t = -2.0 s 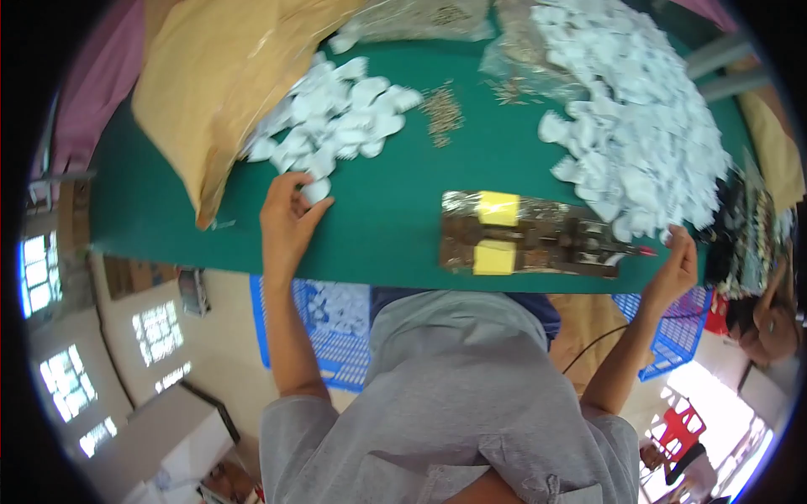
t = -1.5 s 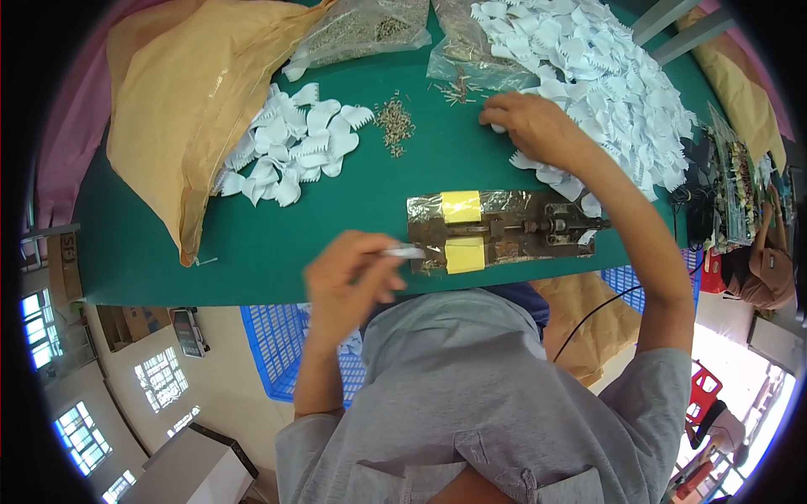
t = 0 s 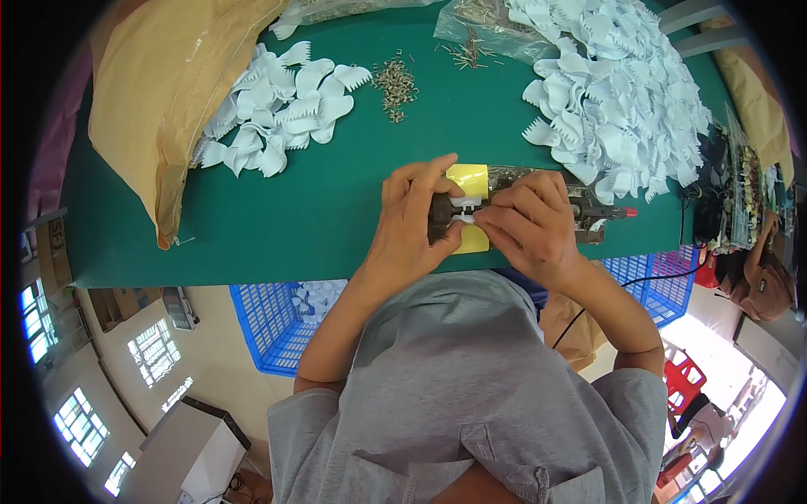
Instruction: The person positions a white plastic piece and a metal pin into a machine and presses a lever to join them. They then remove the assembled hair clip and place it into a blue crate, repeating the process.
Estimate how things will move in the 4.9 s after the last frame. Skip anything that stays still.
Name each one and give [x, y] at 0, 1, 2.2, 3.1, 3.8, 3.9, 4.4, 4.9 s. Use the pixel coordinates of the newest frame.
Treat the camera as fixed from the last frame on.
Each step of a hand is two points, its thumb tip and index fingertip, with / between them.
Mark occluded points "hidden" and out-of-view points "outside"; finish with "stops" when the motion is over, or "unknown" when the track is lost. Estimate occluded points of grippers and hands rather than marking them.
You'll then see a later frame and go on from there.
thin metal pin: hidden [494, 67] [485, 208] stops
small metal spring: hidden hidden hidden [463, 137] [468, 207] [468, 207] [466, 209] [474, 211]
left hand: [451, 225]/[452, 155] [465, 223]/[466, 200] [468, 222]/[466, 198] [471, 224]/[467, 202] [469, 225]/[460, 199] [469, 225]/[460, 199] [470, 223]/[461, 199] [475, 218]/[469, 198]
right hand: [487, 227]/[485, 216] [496, 81]/[497, 74] [439, 123]/[434, 117] [465, 131]/[461, 129] [480, 213]/[477, 204] [480, 213]/[478, 206] [476, 209]/[482, 191] [586, 181]/[591, 157]

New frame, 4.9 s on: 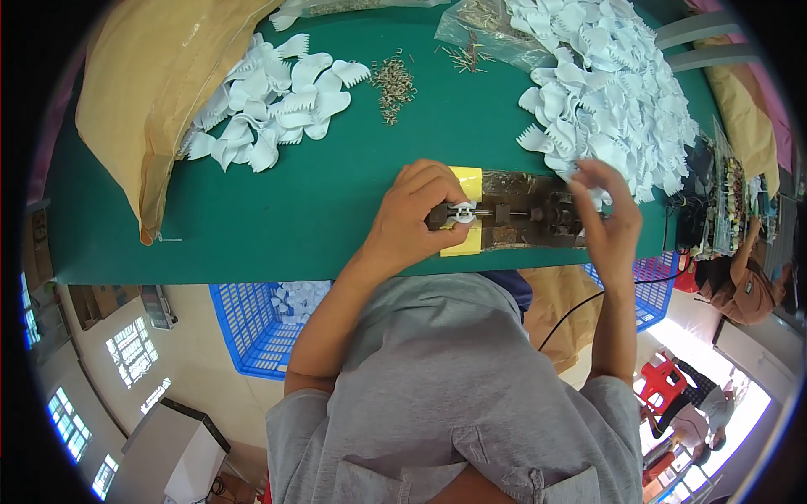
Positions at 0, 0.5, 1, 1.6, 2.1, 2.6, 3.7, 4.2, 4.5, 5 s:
red-handled press lever: [614, 217] [618, 218] [644, 223] [635, 219] [635, 224] [612, 218] stops
white plastic hair clip half: [464, 219] [440, 214] [443, 217] [443, 216] [448, 214] hidden hidden hidden hidden hidden
white plastic hair clip half: [464, 207] [442, 205] [443, 208] [444, 208] [449, 204] hidden hidden hidden hidden hidden
white plastic hair clip half: hidden hidden hidden hidden hidden hidden [345, 188] [425, 213] [453, 218] [454, 219]
white plastic hair clip half: hidden hidden hidden hidden hidden hidden [486, 109] [481, 140] [466, 186] [448, 203]
left hand: [464, 220]/[459, 200] [452, 217]/[444, 204] [456, 221]/[444, 210] [454, 220]/[447, 205] [457, 218]/[454, 202] [251, 240]/[241, 232] [331, 182]/[341, 180] [412, 216]/[423, 201] [436, 222]/[435, 170] [440, 225]/[427, 149]
right hand: [575, 187]/[581, 164] [633, 196]/[620, 213] [669, 206]/[656, 207] [653, 191]/[631, 205] [671, 201]/[648, 207] [667, 203]/[651, 198] [488, 119]/[490, 105] [495, 151]/[491, 138] [479, 194]/[472, 172] [468, 207]/[462, 197]

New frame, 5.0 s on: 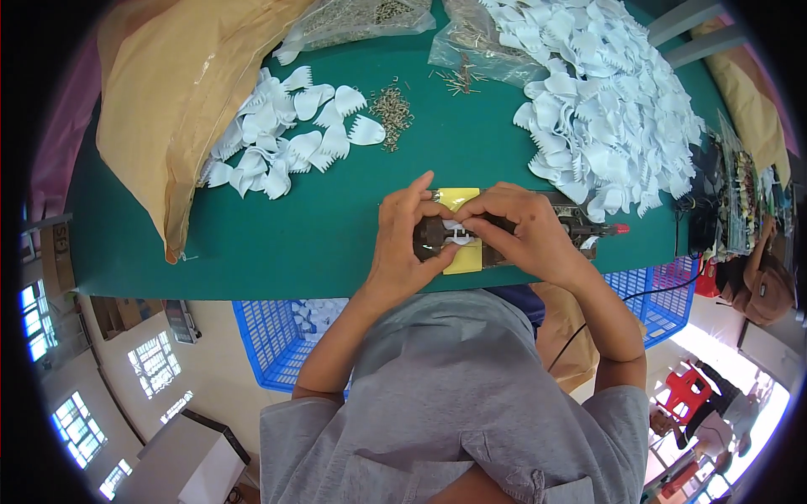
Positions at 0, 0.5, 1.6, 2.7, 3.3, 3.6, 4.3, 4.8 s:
small metal spring: hidden hidden hidden hidden hidden hidden [429, 115] [461, 231]
left hand: [449, 246]/[430, 174] [461, 249]/[452, 190] [459, 245]/[451, 220] [456, 246]/[452, 220] [462, 245]/[457, 223] [463, 244]/[459, 223] [460, 243]/[454, 222] [468, 245]/[456, 223]
right hand: [471, 228]/[465, 218] [477, 230]/[473, 225] [488, 146]/[481, 139] [477, 244]/[479, 233] [431, 123]/[428, 112] [437, 122]/[435, 111] [437, 125]/[438, 118] [471, 237]/[472, 227]

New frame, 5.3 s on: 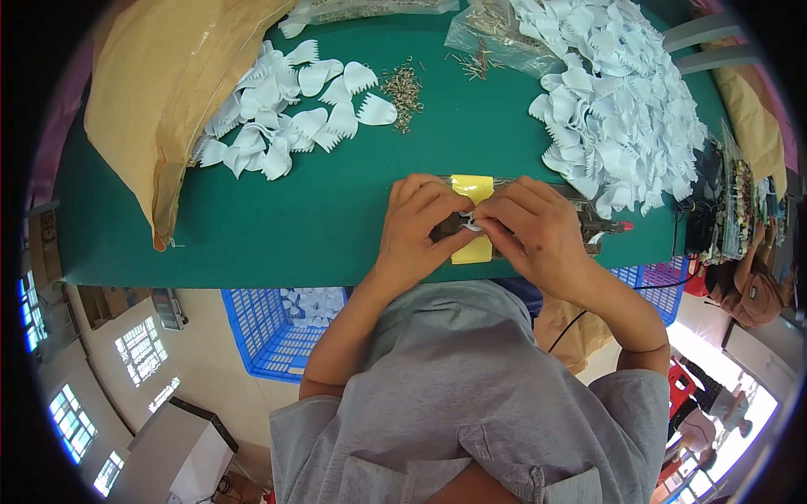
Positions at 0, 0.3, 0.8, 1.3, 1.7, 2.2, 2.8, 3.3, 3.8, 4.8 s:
white plastic hair clip half: [376, 111] [376, 111] [376, 111] [376, 111] [376, 111] [376, 111] [444, 191] [498, 263] [490, 250] [474, 228]
white plastic hair clip half: hidden hidden hidden hidden hidden hidden hidden [576, 130] [507, 122] [455, 184]
left hand: [474, 235]/[466, 208] [471, 234]/[466, 209] [476, 230]/[469, 210] [472, 226]/[467, 212] [469, 226]/[466, 210] [315, 288]/[296, 260] [377, 120]/[385, 107] [466, 277]/[487, 263] [465, 246]/[486, 229] [464, 232]/[440, 175]
right hand: [485, 223]/[485, 212] [485, 228]/[484, 219] [512, 209]/[512, 196] [643, 205]/[637, 215] [634, 193]/[615, 206] [670, 204]/[655, 200] [568, 166]/[563, 150] [579, 143]/[581, 132] [521, 145]/[526, 136] [465, 179]/[461, 166]

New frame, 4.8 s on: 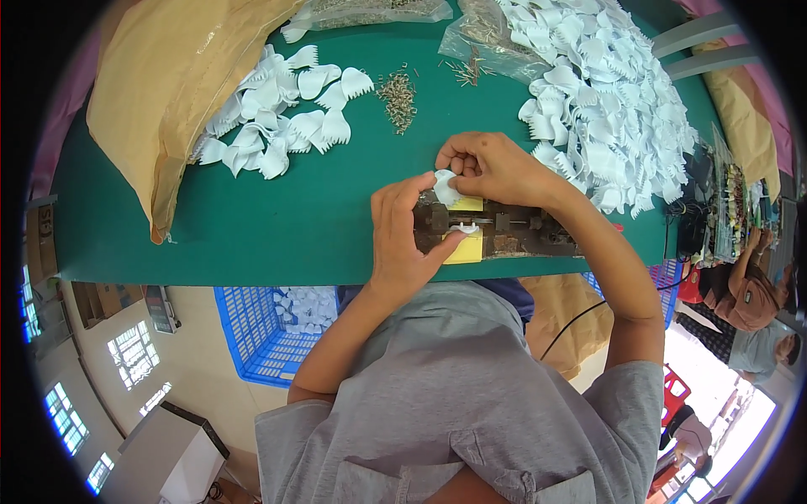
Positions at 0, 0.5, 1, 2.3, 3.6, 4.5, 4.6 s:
white plastic hair clip half: [445, 186] [459, 215] [454, 215] [463, 217] [471, 219] [461, 220] [461, 219]
small metal spring: hidden hidden hidden hidden [457, 136] [465, 224] [465, 224]
left hand: [454, 234]/[430, 177] [453, 239]/[450, 206] [454, 238]/[450, 209] [455, 240]/[453, 212] [461, 239]/[465, 216] [460, 235]/[456, 215] [460, 235]/[456, 215]
right hand: [454, 183]/[451, 170] [473, 222]/[470, 206] [471, 214]/[468, 207] [482, 229]/[483, 216] [457, 136]/[463, 133] [476, 228]/[476, 222] [476, 227]/[476, 222]

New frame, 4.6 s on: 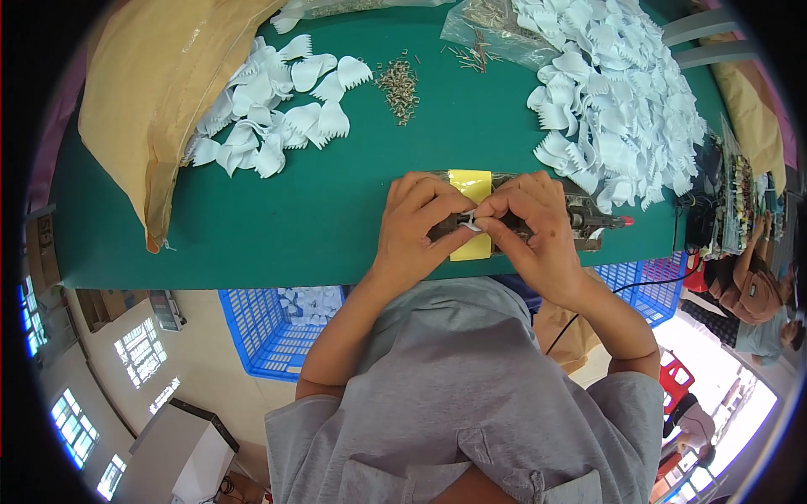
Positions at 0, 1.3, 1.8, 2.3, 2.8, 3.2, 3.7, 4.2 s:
red-handled press lever: [624, 220] [626, 222] [620, 220] [620, 222] [639, 226] [666, 232] [640, 225] hidden
left hand: [468, 229]/[464, 209] [470, 224]/[466, 207] [465, 226]/[463, 208] [475, 229]/[470, 209] [467, 224]/[465, 207] [469, 222]/[464, 205] [297, 213]/[275, 193] [338, 126]/[336, 96]
right hand: [486, 223]/[486, 217] [636, 214]/[634, 207] [626, 214]/[621, 209] [631, 220]/[624, 213] [658, 211]/[642, 221] [690, 202]/[671, 232] [662, 199]/[654, 209] [576, 171]/[582, 151]

